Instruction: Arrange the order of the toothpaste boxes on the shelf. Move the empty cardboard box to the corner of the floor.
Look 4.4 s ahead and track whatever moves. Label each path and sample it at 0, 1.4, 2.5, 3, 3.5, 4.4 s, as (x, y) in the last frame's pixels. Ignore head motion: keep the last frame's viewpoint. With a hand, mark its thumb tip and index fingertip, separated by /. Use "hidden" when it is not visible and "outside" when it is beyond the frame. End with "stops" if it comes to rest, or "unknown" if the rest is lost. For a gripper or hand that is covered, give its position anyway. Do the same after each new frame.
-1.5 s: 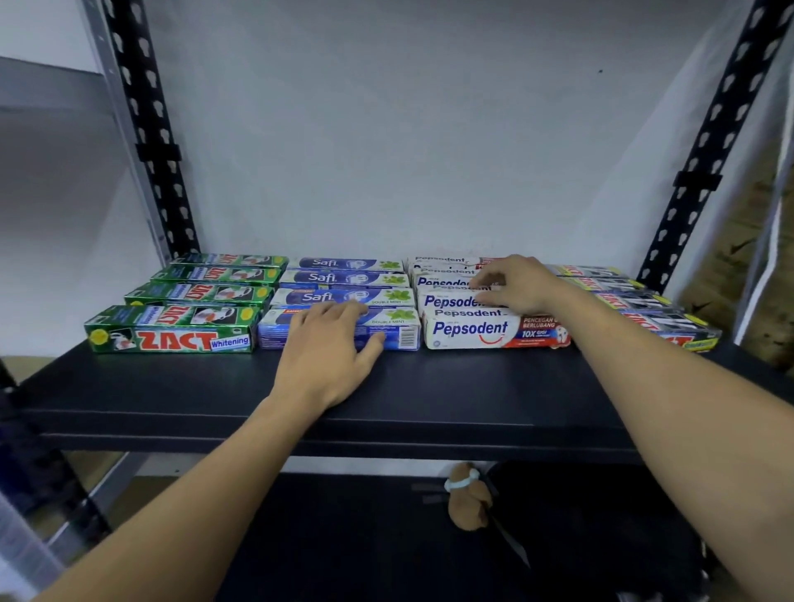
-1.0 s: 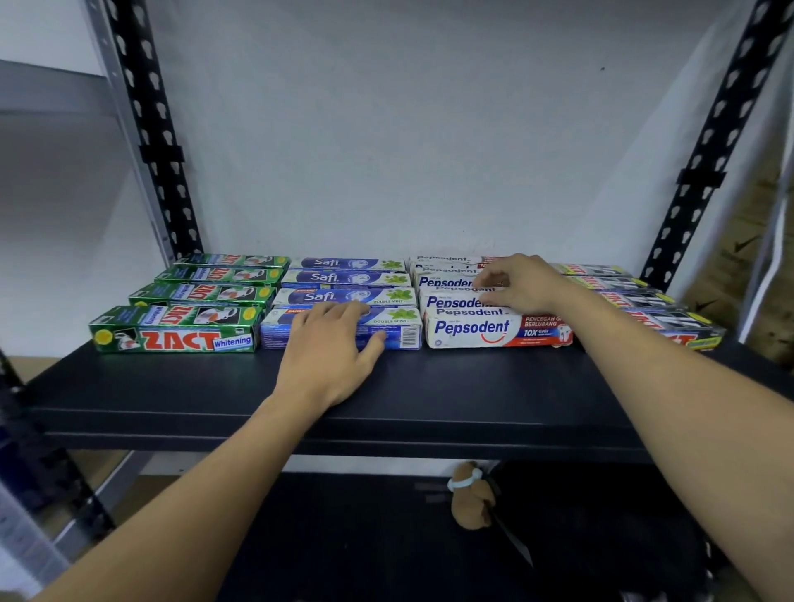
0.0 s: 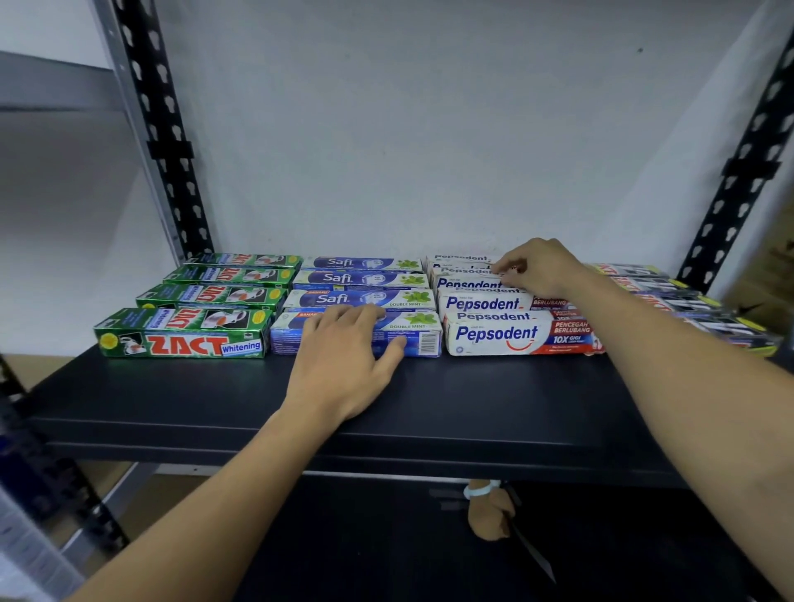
left hand: (401, 333)/(383, 308) (394, 329)/(383, 306) (412, 388)/(399, 352) outside/(390, 555) outside outside
right hand: (501, 279)/(495, 270) (417, 282)/(418, 279) (463, 376)/(467, 346) (498, 578)/(493, 542) outside outside

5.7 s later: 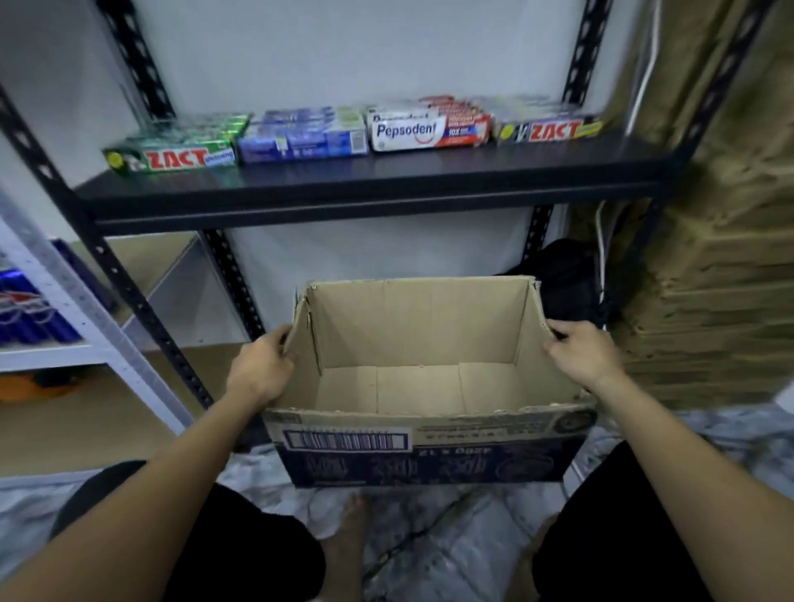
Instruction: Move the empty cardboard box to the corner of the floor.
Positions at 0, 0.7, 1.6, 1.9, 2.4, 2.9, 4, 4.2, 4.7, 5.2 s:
empty cardboard box: (424, 382) (547, 355) outside outside outside outside (737, 531) (701, 487) (704, 482) (702, 480)
left hand: (291, 349)/(295, 325) (419, 277)/(432, 255) (788, 371)/outside (761, 431)/(765, 422) (724, 479)/(733, 477) (693, 496)/(737, 480) (658, 472)/(624, 415) (644, 461)/(610, 406) (655, 463)/(626, 410) (677, 480)/(623, 420)
right hand: (549, 338)/(541, 318) (733, 341)/(723, 322) outside outside outside outside outside (789, 599)/outside (762, 565)/outside (739, 570)/outside

